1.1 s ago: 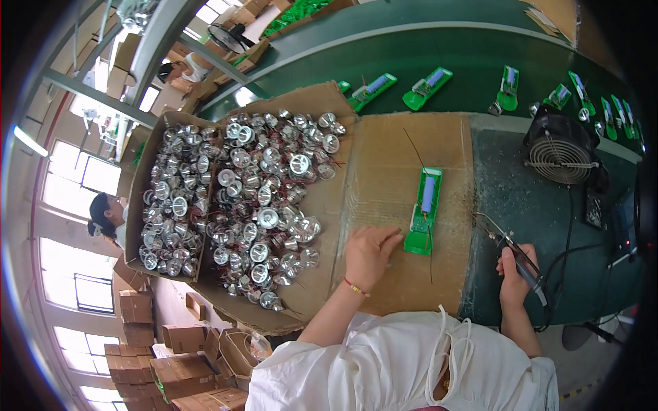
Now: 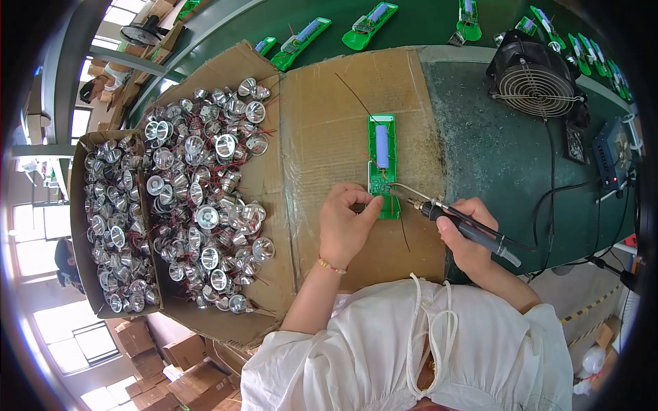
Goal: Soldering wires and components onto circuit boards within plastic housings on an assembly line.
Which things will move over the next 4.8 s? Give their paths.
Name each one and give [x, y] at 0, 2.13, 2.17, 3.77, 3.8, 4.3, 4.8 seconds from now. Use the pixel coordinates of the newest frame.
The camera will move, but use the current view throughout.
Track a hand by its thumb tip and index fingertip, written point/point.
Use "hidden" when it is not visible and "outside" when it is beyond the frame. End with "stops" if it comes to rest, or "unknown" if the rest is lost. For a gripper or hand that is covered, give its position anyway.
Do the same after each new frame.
soldering iron with solder feeder: [463, 223] [477, 218] [479, 217] [500, 207] [500, 208] [473, 225] [473, 225]
green housing with battery: [383, 166] [388, 163] [388, 164] [471, 11] stops
silver LED reflector with wires: [358, 207] [360, 201] [362, 196] [452, 22] stops
silver LED reflector with wires: hidden hidden hidden [257, 96] [258, 96] [365, 234] [368, 236]
left hand: [378, 198]/[372, 199] [372, 192]/[365, 196] [371, 191]/[364, 196] [275, 108]/[267, 106] [278, 108]/[269, 105] [372, 198]/[365, 200] [379, 197]/[371, 200]
right hand: [440, 219]/[449, 214] [456, 208]/[464, 206] [459, 207]/[466, 205] [478, 193]/[484, 194] [478, 194]/[484, 194] [447, 216]/[457, 213] [445, 215]/[453, 214]

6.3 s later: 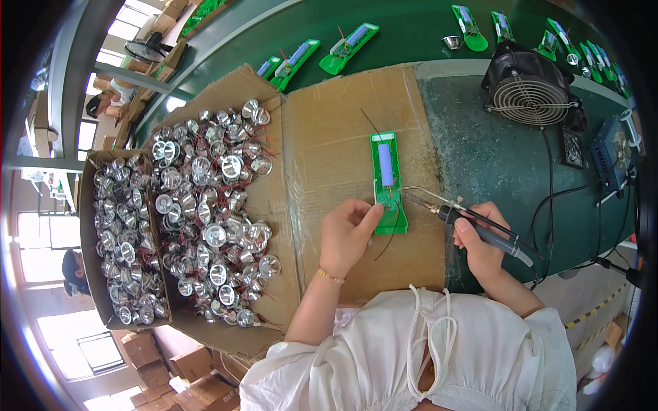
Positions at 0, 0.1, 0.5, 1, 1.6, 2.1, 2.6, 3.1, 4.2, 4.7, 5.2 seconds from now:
soldering iron with solder feeder: [480, 229] [493, 225] [497, 223] [501, 221] [498, 216] [504, 211] [505, 222] [465, 243] [455, 238] [470, 235] [484, 241]
green housing with battery: [388, 183] [442, 29] stops
green housing with battery: [349, 48] [349, 48] [349, 48] [366, 96] [370, 191] stops
silver LED reflector with wires: hidden [370, 253] [393, 65] [412, 37] stops
silver LED reflector with wires: hidden hidden hidden hidden hidden [257, 168] [343, 215] [380, 246] stops
left hand: [380, 208]/[373, 215] [378, 212]/[369, 218] [380, 52]/[366, 48] [358, 151]/[342, 132] [266, 112]/[265, 112] [249, 161]/[249, 161] [327, 201]/[325, 195] [367, 219]/[363, 220] [363, 219]/[360, 223] [362, 218]/[358, 223] [338, 277]/[334, 282]
right hand: [458, 220]/[465, 217] [470, 213]/[476, 212] [469, 207]/[477, 207] [474, 205]/[481, 205] [476, 201]/[482, 202] [479, 192]/[484, 195] [481, 202]/[485, 204] [437, 237]/[448, 230] [426, 229]/[436, 225] [444, 224]/[452, 220] [460, 228]/[465, 225]

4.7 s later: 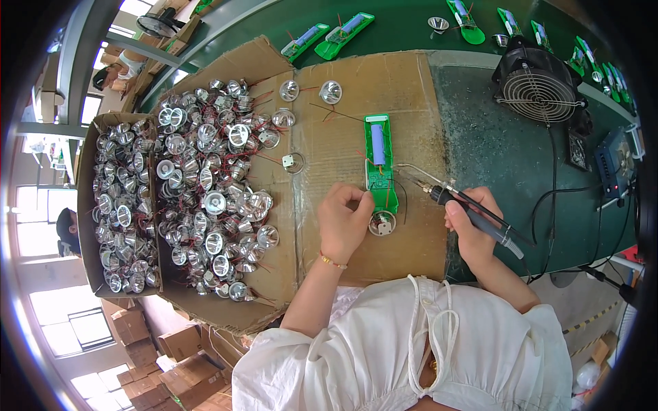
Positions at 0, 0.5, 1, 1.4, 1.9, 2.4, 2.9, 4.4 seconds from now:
soldering iron with solder feeder: [475, 217] [488, 225] [474, 229] [467, 219] [468, 220] [471, 218] [486, 215] [508, 201]
green housing with battery: [379, 163] [379, 163] [379, 163] [379, 163] [379, 163] [379, 163] [383, 161] [428, 23]
silver LED reflector with wires: [381, 223] [379, 225] [388, 225] [387, 228] [384, 231] [384, 231] [383, 231] [445, 58]
left hand: [367, 192]/[363, 198] [338, 251]/[333, 257] [376, 198]/[373, 197] [380, 202]/[376, 200] [384, 205]/[380, 205] [384, 206]/[381, 204] [383, 206]/[378, 205] [303, 125]/[286, 114]
right hand: [450, 203]/[458, 200] [465, 209]/[471, 206] [448, 218]/[457, 216] [442, 210]/[450, 207] [442, 211]/[451, 207] [444, 207]/[454, 205] [461, 200]/[469, 200] [487, 183]/[492, 185]

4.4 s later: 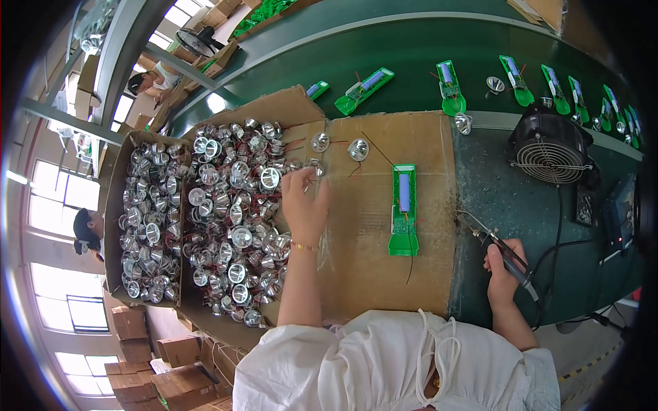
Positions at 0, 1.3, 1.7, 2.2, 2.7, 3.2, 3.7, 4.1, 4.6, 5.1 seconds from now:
soldering iron with solder feeder: [509, 262] [521, 256] [523, 250] [519, 249] [519, 247] [520, 245] [520, 246] [519, 247] [518, 253] [517, 266]
silver LED reflector with wires: [358, 150] [358, 150] [358, 150] [358, 150] [358, 150] [358, 150] [358, 150] [358, 150] [358, 150] [364, 191]
left hand: [327, 181]/[312, 169] [369, 175]/[367, 167] [368, 173]/[366, 167] [369, 175]/[367, 168] [368, 172]/[366, 166] [368, 172]/[367, 166] [369, 174]/[368, 168] [372, 175]/[368, 169] [369, 177]/[374, 162] [370, 173]/[368, 171]
right hand: [491, 245]/[495, 247] [504, 247]/[510, 245] [510, 241]/[514, 241] [510, 242]/[516, 238] [512, 240]/[515, 236] [515, 238]/[514, 236] unknown

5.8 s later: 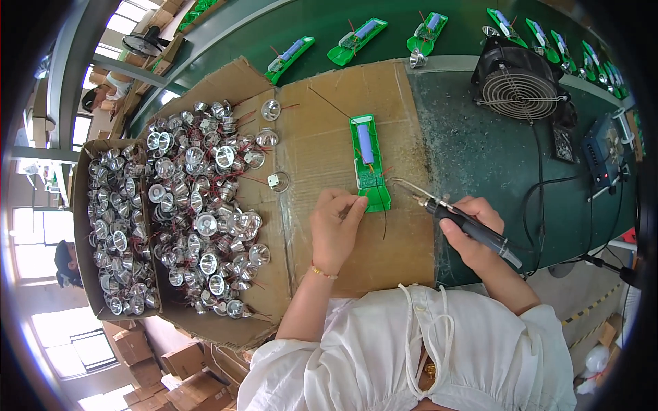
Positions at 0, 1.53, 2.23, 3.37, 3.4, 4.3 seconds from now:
soldering iron with solder feeder: [470, 226] [461, 218] [456, 217] [471, 210] [472, 208] [508, 200]
green housing with battery: [369, 163] [369, 163] [369, 163] [368, 158] [368, 158] [368, 33]
silver LED reflector with wires: [344, 213] [351, 220] [353, 222] hidden hidden [340, 54]
left hand: [364, 199]/[361, 199] [368, 207]/[354, 207] [360, 195]/[355, 198] [363, 192]/[359, 197] [363, 192]/[359, 197] [271, 96]/[258, 84]
right hand: [443, 221]/[453, 209] [435, 211]/[446, 206] [430, 211]/[438, 205] [447, 196]/[453, 194] [449, 197]/[455, 195] [493, 185]/[494, 185]

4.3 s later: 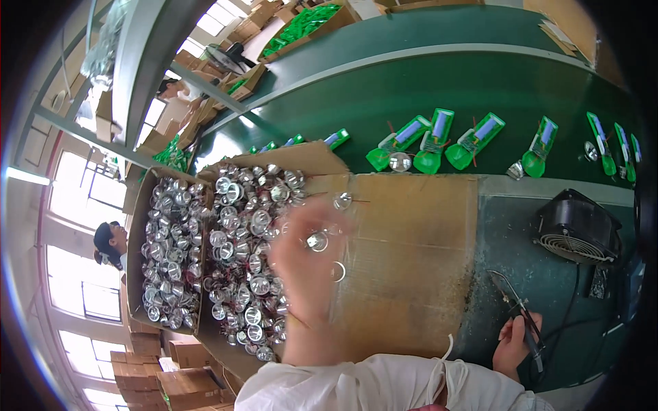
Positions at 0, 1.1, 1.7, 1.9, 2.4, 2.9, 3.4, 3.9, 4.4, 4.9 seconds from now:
soldering iron with solder feeder: [528, 331] [511, 332] [471, 341] [482, 331] [472, 321] [501, 332] [488, 351] stops
green housing with battery: [474, 141] [483, 136] [422, 290] stops
silver LED reflector with wires: [342, 200] [342, 200] [342, 200] [342, 200] [342, 200] [360, 240] [377, 282] [393, 321] stops
left hand: [346, 222]/[336, 207] [474, 155]/[469, 140] [445, 319]/[436, 305] [436, 319]/[430, 308] [430, 304]/[418, 290] [361, 193]/[359, 186] [405, 313]/[401, 313] [412, 311]/[406, 312] stops
right hand: [520, 315]/[522, 313] [498, 317]/[503, 315] [442, 345]/[473, 324] [454, 331]/[489, 305] [445, 319]/[477, 290] [487, 316]/[499, 306] [469, 342]/[477, 336] [461, 337]/[470, 335] [462, 338]/[470, 336] [468, 338]/[477, 333]

